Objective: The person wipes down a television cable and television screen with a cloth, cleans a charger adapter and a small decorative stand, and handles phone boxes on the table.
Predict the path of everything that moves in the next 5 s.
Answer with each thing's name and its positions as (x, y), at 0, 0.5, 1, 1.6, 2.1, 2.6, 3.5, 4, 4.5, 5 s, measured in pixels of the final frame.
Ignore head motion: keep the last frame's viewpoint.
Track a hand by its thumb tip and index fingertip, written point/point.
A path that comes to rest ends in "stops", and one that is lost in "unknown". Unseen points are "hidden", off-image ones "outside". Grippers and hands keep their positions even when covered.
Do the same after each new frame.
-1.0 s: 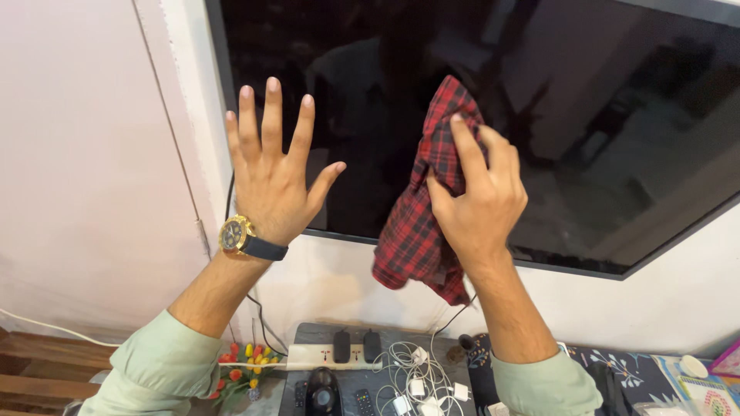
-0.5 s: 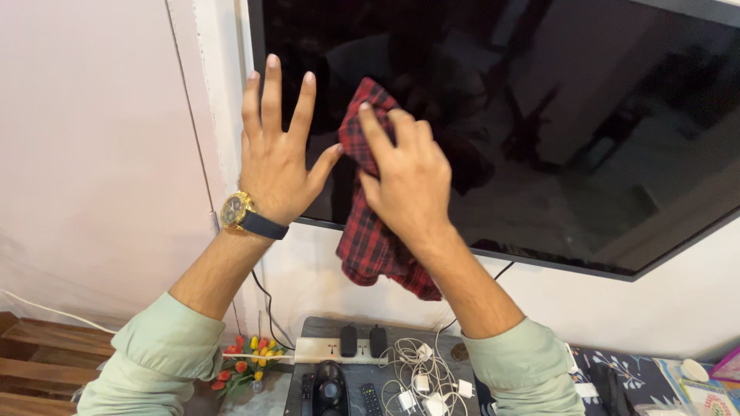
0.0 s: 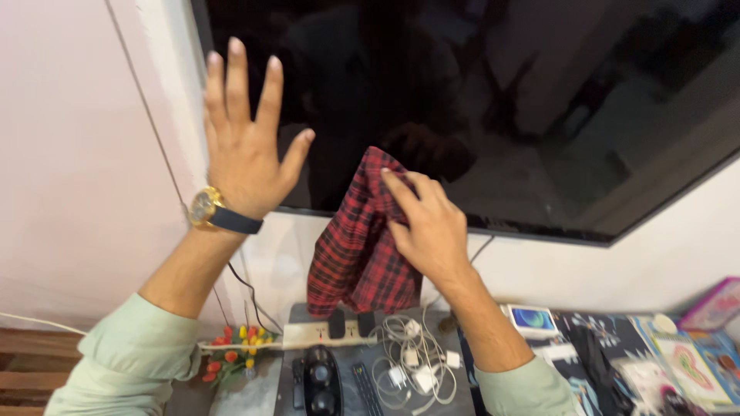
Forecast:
red and black plaid cloth: (364, 237) (495, 308) (453, 386) (405, 369) (406, 376) (424, 399) stops
left hand: (310, 132)/(275, 60) (292, 158)/(260, 102) (369, 188)/(350, 138) (343, 190)/(329, 177) (336, 190)/(319, 204) (424, 231)/(394, 220) unknown
right hand: (391, 220)/(386, 170) (522, 302)/(549, 280) (465, 357)/(491, 348) (414, 382)/(439, 377) (404, 389)/(437, 371) outside outside (571, 413)/(579, 415) (518, 360)/(536, 339) (505, 326)/(497, 294)

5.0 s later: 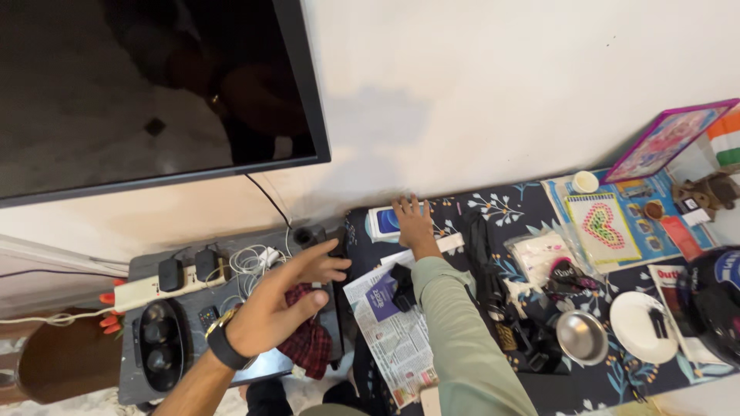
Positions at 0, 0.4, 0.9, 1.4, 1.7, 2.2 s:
white phone box with blue iPhone picture: (395, 221) (398, 223) (365, 255) (319, 292) (282, 303) (124, 328)
left hand: (327, 295)/(333, 241) (306, 296)/(314, 249) (335, 273)/(320, 245) (313, 277)/(315, 265) (270, 276)/(279, 263) (153, 312)/(146, 282)
right hand: (408, 233)/(394, 198) (400, 243)/(401, 208) (374, 281)/(369, 230) (366, 284)/(392, 235) (337, 283)/(337, 264) (234, 295)/(236, 279)

